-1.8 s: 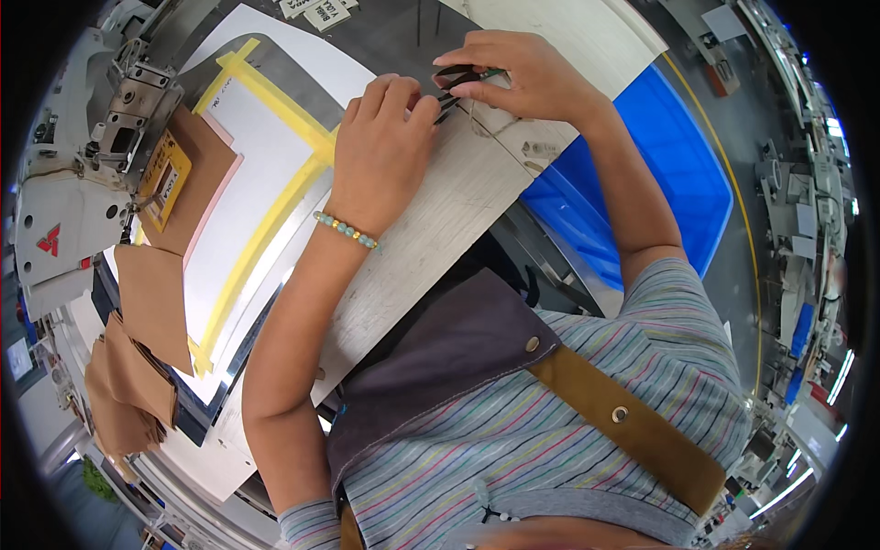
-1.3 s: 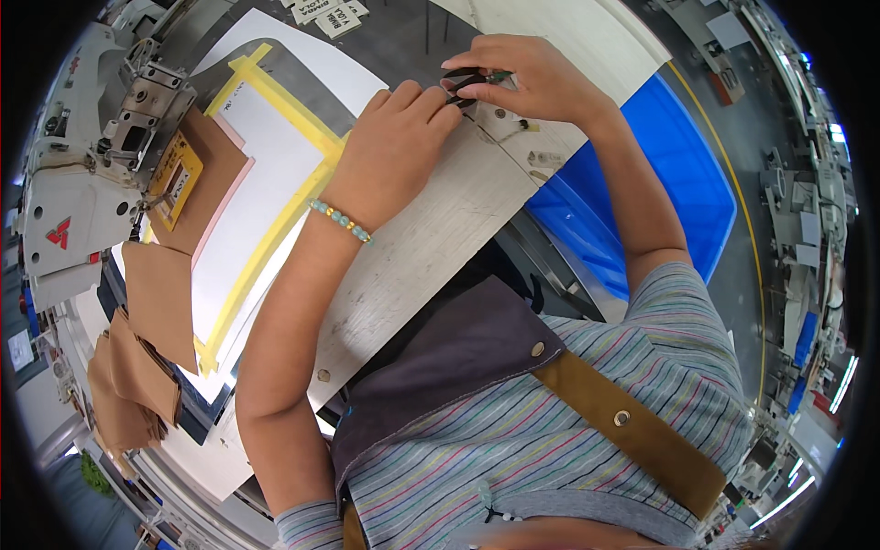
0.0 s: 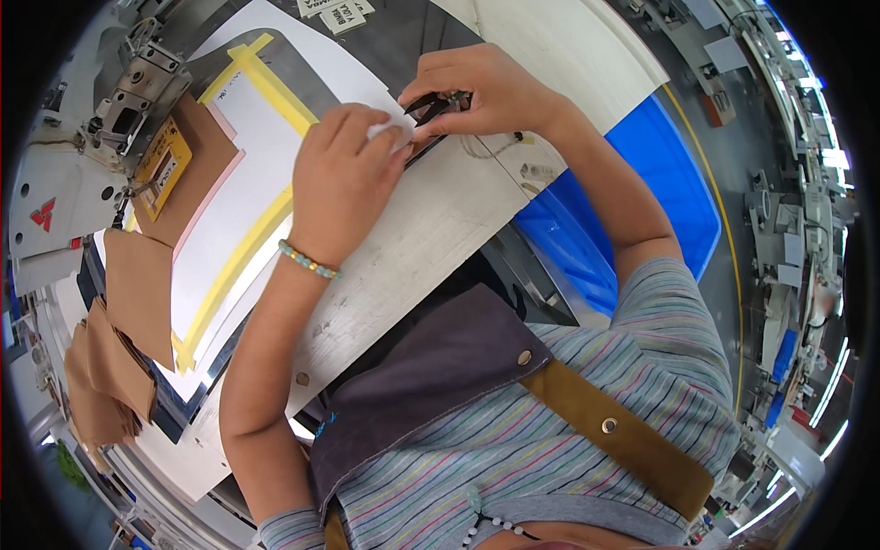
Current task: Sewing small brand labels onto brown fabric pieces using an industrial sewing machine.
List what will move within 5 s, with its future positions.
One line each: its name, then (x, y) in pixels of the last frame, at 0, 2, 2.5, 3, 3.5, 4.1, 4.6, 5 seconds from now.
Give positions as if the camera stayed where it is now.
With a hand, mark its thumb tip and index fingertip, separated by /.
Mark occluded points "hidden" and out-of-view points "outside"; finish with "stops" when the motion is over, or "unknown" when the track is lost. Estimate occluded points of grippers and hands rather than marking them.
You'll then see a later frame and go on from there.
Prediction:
black thread snips: (437, 104) (435, 124) (423, 131) (436, 122) (420, 119) (416, 122) (455, 60) (458, 98)
right hand: (425, 137)/(410, 100) (432, 145)/(450, 108) (419, 153)/(438, 120) (428, 143)/(448, 108) (415, 143)/(427, 111) (412, 141)/(424, 115) (426, 82)/(437, 65) (443, 126)/(449, 93)

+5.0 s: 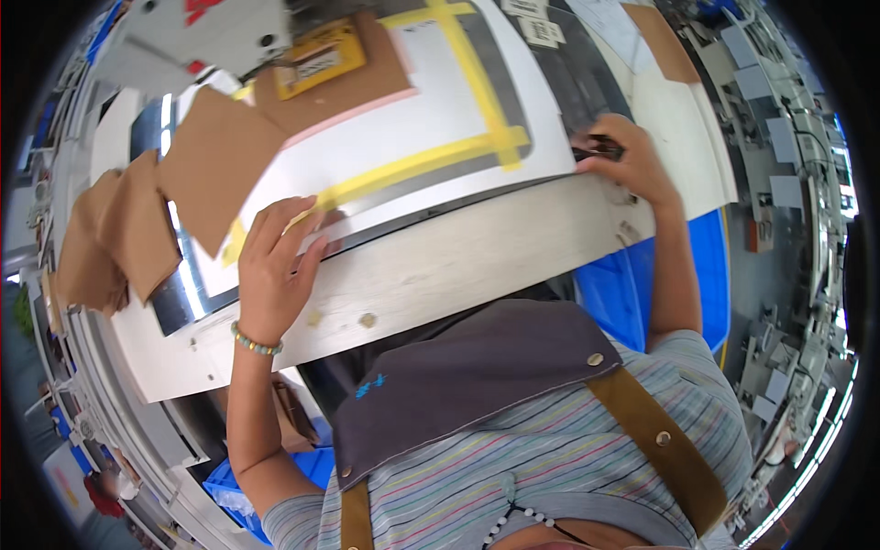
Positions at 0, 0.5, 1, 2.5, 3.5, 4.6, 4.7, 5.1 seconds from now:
black thread snips: (600, 148) (362, 135) (345, 153) (334, 153) (401, 75) (347, 94) (325, 103) (291, 136)
brown fabric piece: (337, 82) (337, 82) (337, 82) (308, 89) (303, 106) (244, 223) (244, 221) (231, 223)
left hand: (319, 240)/(318, 215) (275, 189)/(258, 155) (253, 191)/(249, 162) (273, 138)/(301, 139) (265, 114)/(223, 105) (224, 264)/(214, 254) (227, 265)/(216, 254) (212, 264)/(195, 250)
right hand: (582, 164)/(592, 140) (358, 124)/(328, 106) (326, 148)/(313, 128) (336, 151)/(327, 129) (371, 107)/(367, 108) (335, 105)/(327, 92) (313, 116)/(302, 101) (302, 143)/(297, 139)

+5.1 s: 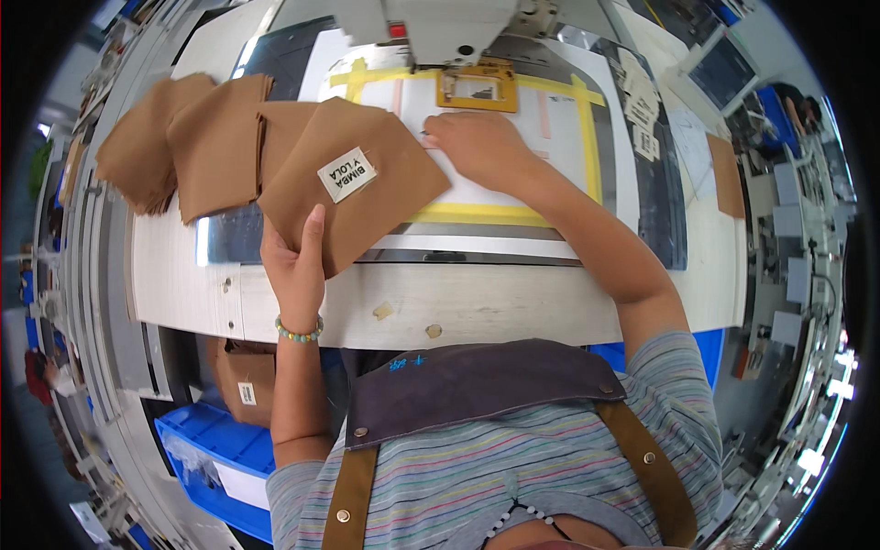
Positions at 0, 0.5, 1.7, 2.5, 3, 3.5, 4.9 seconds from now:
black thread snips: (428, 133) (480, 117) (397, 211) (425, 126) (440, 278) (451, 218) (548, 198)
brown fabric piece: (349, 181) (184, 354) hidden hidden hidden hidden hidden
brown fabric piece: (283, 131) (283, 131) (326, 145) (342, 112) (346, 121) (354, 114) (480, 106)
left hand: (316, 209)/(298, 186) (185, 392)/(170, 385) (289, 220)/(300, 189) (313, 179)/(314, 156) (295, 176)/(299, 164) (311, 188)/(314, 177) (403, 172)/(420, 137)
right hand: (436, 145)/(430, 138) (464, 124)/(463, 109) (417, 195)/(394, 181) (419, 126)/(412, 114) (437, 276)/(438, 270) (447, 218)/(447, 200) (545, 184)/(541, 153)

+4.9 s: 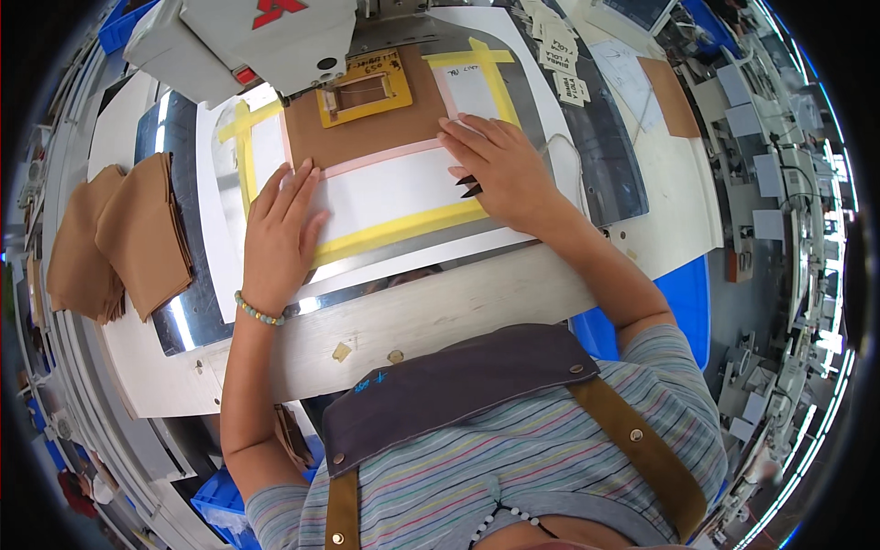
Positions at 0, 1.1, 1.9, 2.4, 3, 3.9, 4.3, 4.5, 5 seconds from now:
black thread snips: (470, 186) (473, 187) (578, 85) (573, 100) (559, 123) (457, 71) (375, 71) (375, 68) (381, 96)
cream brand label: hidden hidden hidden (566, 86) (509, 89) (409, 100) (360, 100) stops
cream brand label: hidden hidden hidden hidden (519, 100) (397, 214) stops
left hand: (313, 212)/(316, 172) (306, 214)/(303, 179) (180, 245)/(164, 230) (170, 244)/(149, 227) (347, 201)/(353, 164) (370, 198)/(367, 152) (354, 156)/(346, 117) (357, 148)/(350, 108) (341, 140)/(341, 110)
right hand: (463, 171)/(448, 140) (458, 172)/(446, 145) (576, 85)/(564, 42) (567, 102)/(572, 91) (535, 101)/(524, 85) (427, 89)/(418, 88) (367, 83)/(365, 79) (370, 81)/(369, 76) (401, 107)/(380, 100)

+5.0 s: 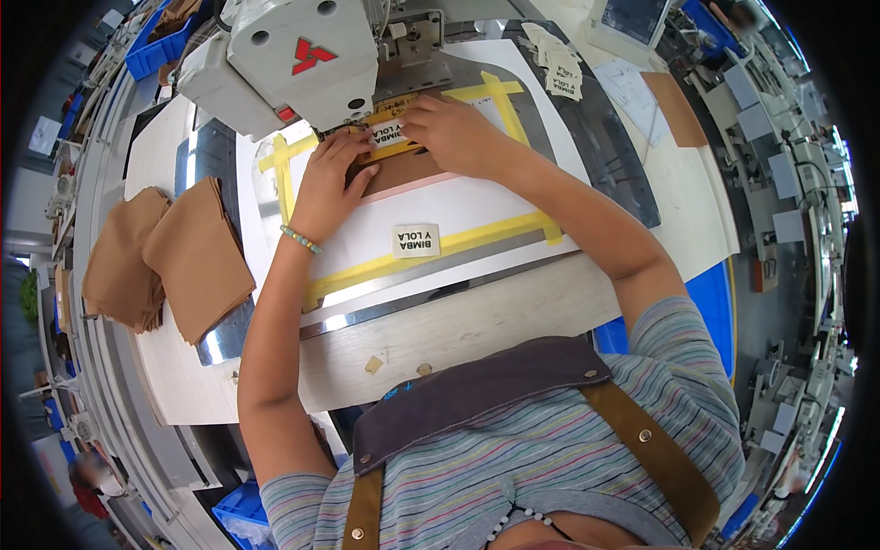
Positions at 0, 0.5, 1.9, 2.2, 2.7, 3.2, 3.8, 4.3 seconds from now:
black thread snips: (406, 130) (414, 157) (450, 114) (523, 66) (540, 57) (546, 60) (537, 60) (529, 60)
left hand: (372, 171)/(371, 144) (347, 191)/(345, 160) (338, 196)/(337, 165) (363, 171)/(355, 137) (360, 177)/(359, 144) (359, 181)/(361, 149) (340, 150)/(343, 132) (290, 163)/(277, 148)
right hand: (424, 140)/(405, 134) (421, 147)/(383, 143) (452, 111)/(430, 97) (515, 58)/(502, 47) (524, 51)/(506, 44) (527, 53)/(508, 47) (505, 49)/(491, 49) (509, 60)/(493, 57)

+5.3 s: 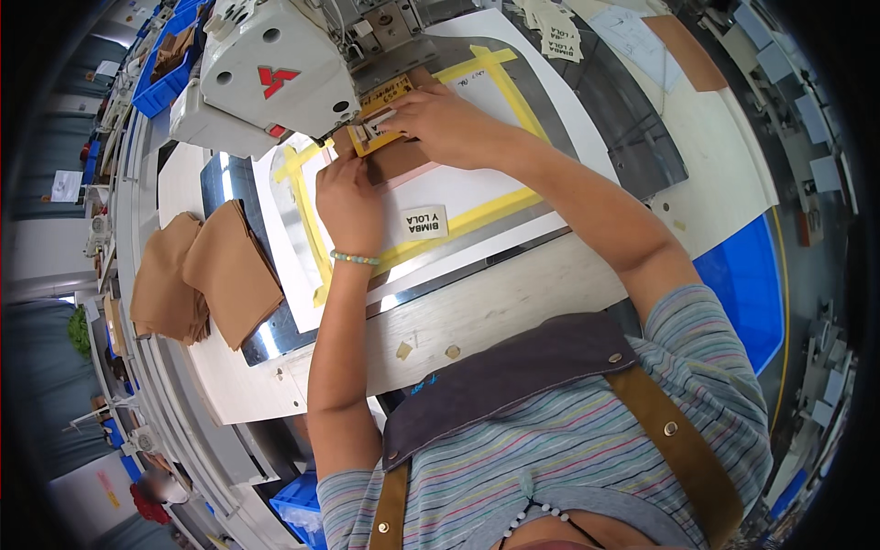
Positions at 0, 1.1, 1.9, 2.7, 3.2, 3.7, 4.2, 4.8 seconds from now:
black thread snips: hidden (431, 100) (412, 162) (440, 148) (426, 184) (436, 188) (457, 223) hidden
brown fabric piece: (388, 140) (358, 165) (328, 158) (357, 159) (356, 162) (354, 176) (353, 198) (283, 273)
cream brand label: (380, 124) (366, 147) hidden (368, 141) (370, 156) (359, 162) (364, 193) (273, 265)
left hand: (363, 169)/(363, 158) (330, 185)/(328, 199) (321, 173)/(339, 177) (340, 144)/(358, 156) (342, 137)/(362, 150) (368, 178)/(358, 169) (368, 202)/(359, 186) (283, 289)/(264, 273)
right hand: (419, 136)/(390, 131) (416, 100)/(394, 95) (420, 157)/(410, 153) (448, 136)/(430, 134) (435, 166)/(418, 163) (444, 168)/(434, 167) (463, 201)/(454, 197) (362, 177)/(354, 161)

